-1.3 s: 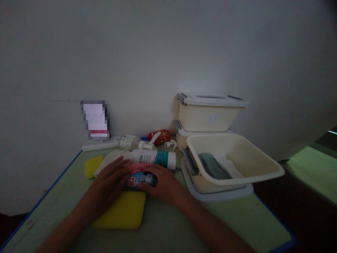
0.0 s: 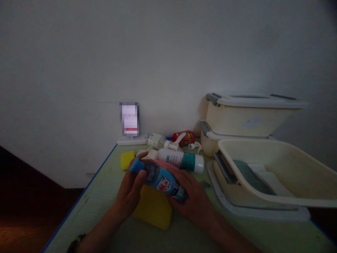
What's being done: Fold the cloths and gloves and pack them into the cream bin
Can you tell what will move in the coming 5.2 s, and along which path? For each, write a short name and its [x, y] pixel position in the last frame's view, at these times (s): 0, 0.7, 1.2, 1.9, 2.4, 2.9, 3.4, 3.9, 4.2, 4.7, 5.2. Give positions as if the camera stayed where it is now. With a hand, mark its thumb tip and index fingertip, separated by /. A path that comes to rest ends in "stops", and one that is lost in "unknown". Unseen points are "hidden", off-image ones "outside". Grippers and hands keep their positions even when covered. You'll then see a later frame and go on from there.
blue detergent bottle: [161, 181] [162, 183] [165, 182] [162, 182] [158, 181] [239, 148] [276, 146] [246, 160] [240, 165] [240, 164] [254, 166]
left hand: [145, 169]/[146, 156] [130, 160]/[134, 172] [128, 162]/[134, 175] [127, 172]/[139, 166] [129, 161]/[138, 156] [192, 141]/[193, 123] [234, 151]/[234, 136] [239, 160]/[238, 159] [239, 160]/[237, 160] [235, 162]/[233, 149] [162, 165]/[164, 162]
right hand: [171, 194]/[165, 167] [170, 198]/[177, 172] [176, 193]/[179, 177] [185, 169]/[181, 177] [170, 206]/[164, 170] [225, 176]/[210, 141] [282, 164]/[266, 149] [260, 175]/[240, 161] [253, 175]/[238, 164] [243, 165]/[236, 158] [203, 153]/[197, 147]

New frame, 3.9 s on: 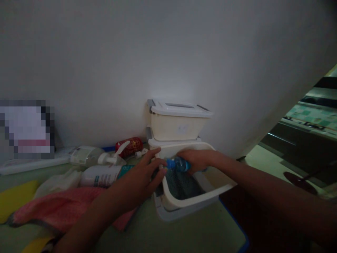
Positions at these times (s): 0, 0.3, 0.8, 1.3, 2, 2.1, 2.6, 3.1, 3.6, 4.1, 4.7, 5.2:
small yellow and green sponge: [15, 199] [15, 199] [15, 199] [15, 199] [15, 199] [15, 199] [15, 199] [2, 212] [39, 198] [75, 215] [77, 215] [89, 199]
blue detergent bottle: [180, 164] [177, 169] [175, 169] [179, 173] stops
pink cloth with gray trim: [66, 207] [66, 207] [66, 207] [66, 207] [27, 231] [33, 233] [42, 235] [52, 230] [53, 235] stops
left hand: [166, 172]/[169, 168] [166, 171]/[169, 169] [162, 174]/[165, 159] [62, 206]/[79, 194] [46, 192]/[47, 200] [43, 200]/[45, 207] [26, 202]/[31, 204] [20, 216]/[48, 184] [44, 214]/[66, 171] [66, 246]/[88, 208] [59, 220]/[84, 191] [58, 221]/[84, 171]
right hand: [190, 176]/[177, 165] [186, 177]/[176, 168] [178, 170]/[174, 163] [125, 175]/[121, 166] [84, 225]/[82, 197] [73, 241]/[69, 208] [78, 237]/[80, 206] [81, 232]/[84, 204] [87, 222]/[88, 196] [106, 199]/[94, 187] [80, 230]/[99, 197] [91, 216]/[101, 195]

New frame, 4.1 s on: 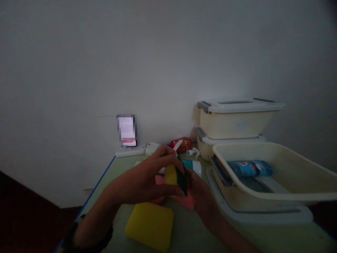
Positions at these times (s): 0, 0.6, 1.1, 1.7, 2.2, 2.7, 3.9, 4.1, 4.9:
small yellow and green sponge: [175, 179] [174, 180] [181, 171] [179, 175] [181, 180] [178, 179] [179, 175] [177, 176] [174, 178]
left hand: [182, 192]/[186, 175] [168, 179]/[175, 166] [172, 178]/[176, 152] [174, 186]/[185, 166] [175, 186]/[174, 181] [174, 189]/[174, 187] [170, 179]/[169, 171] [169, 178]/[172, 178] [166, 194]/[182, 162]
right hand: [187, 175]/[176, 166] [177, 190]/[181, 174] [180, 184]/[184, 171] [175, 194]/[185, 170] [172, 196]/[178, 172] [177, 193]/[182, 170] [192, 173]/[184, 163] [191, 174]/[183, 163] [188, 176]/[187, 170]

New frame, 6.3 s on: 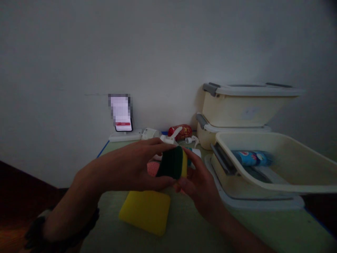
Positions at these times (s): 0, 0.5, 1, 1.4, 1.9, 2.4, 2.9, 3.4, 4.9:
small yellow and green sponge: [172, 164] [172, 164] [172, 166] [177, 160] [177, 163] [239, 153] [263, 147] [245, 170] [249, 169]
pink cloth with gray trim: [153, 170] [153, 170] [153, 170] [153, 170] [153, 170] [153, 170] [153, 170] [153, 170] [150, 177]
left hand: [174, 183]/[180, 153] [173, 181]/[181, 161] [169, 176]/[184, 157] [173, 180]/[178, 151] [175, 168]/[177, 157] [240, 157]/[229, 146] [244, 152]/[242, 139] [239, 157]/[238, 155] unknown
right hand: [177, 178]/[181, 150] [171, 180]/[179, 151] [175, 175]/[180, 154] [184, 165]/[194, 164] [180, 176]/[183, 152] [243, 168]/[230, 137] [267, 162]/[256, 144] [256, 185]/[233, 162] [173, 174]/[168, 173]

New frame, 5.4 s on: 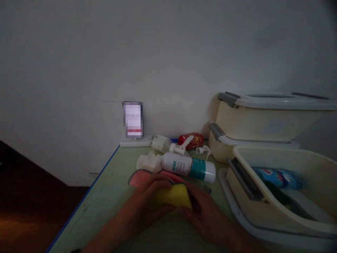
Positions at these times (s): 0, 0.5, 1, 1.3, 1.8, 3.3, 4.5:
large yellow and green sponge: [170, 197] [179, 188] [178, 182] [182, 175] [176, 172] [175, 169] [185, 173]
left hand: [170, 204]/[170, 187] [168, 190]/[163, 166] [168, 193]/[162, 162] [168, 198]/[162, 165] [171, 170]/[164, 150] [169, 165]/[164, 153] [188, 197]/[171, 153]
right hand: [180, 211]/[175, 181] [192, 196]/[191, 179] [185, 193]/[190, 169] [188, 188]/[197, 165] [187, 183]/[191, 161] [188, 191]/[191, 165] [210, 172]/[199, 166]

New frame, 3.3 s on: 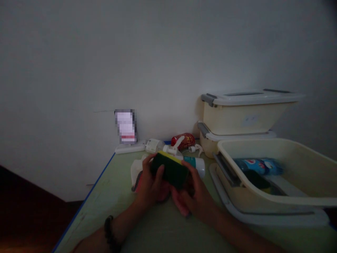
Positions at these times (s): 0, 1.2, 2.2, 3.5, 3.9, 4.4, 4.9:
large yellow and green sponge: [169, 169] [178, 172] [180, 177] [179, 184] [181, 185] [181, 187] [180, 188]
left hand: [161, 166]/[156, 155] [179, 193]/[162, 154] [182, 193]/[177, 176] [175, 187]/[176, 186] [181, 208]/[182, 176] [179, 200]/[182, 184] [180, 203]/[180, 194]
right hand: [180, 188]/[182, 163] [198, 168]/[189, 164] [187, 180]/[187, 169] [185, 186]/[184, 172] [187, 183]/[185, 172] [185, 186]/[182, 175] [185, 188]/[181, 178]

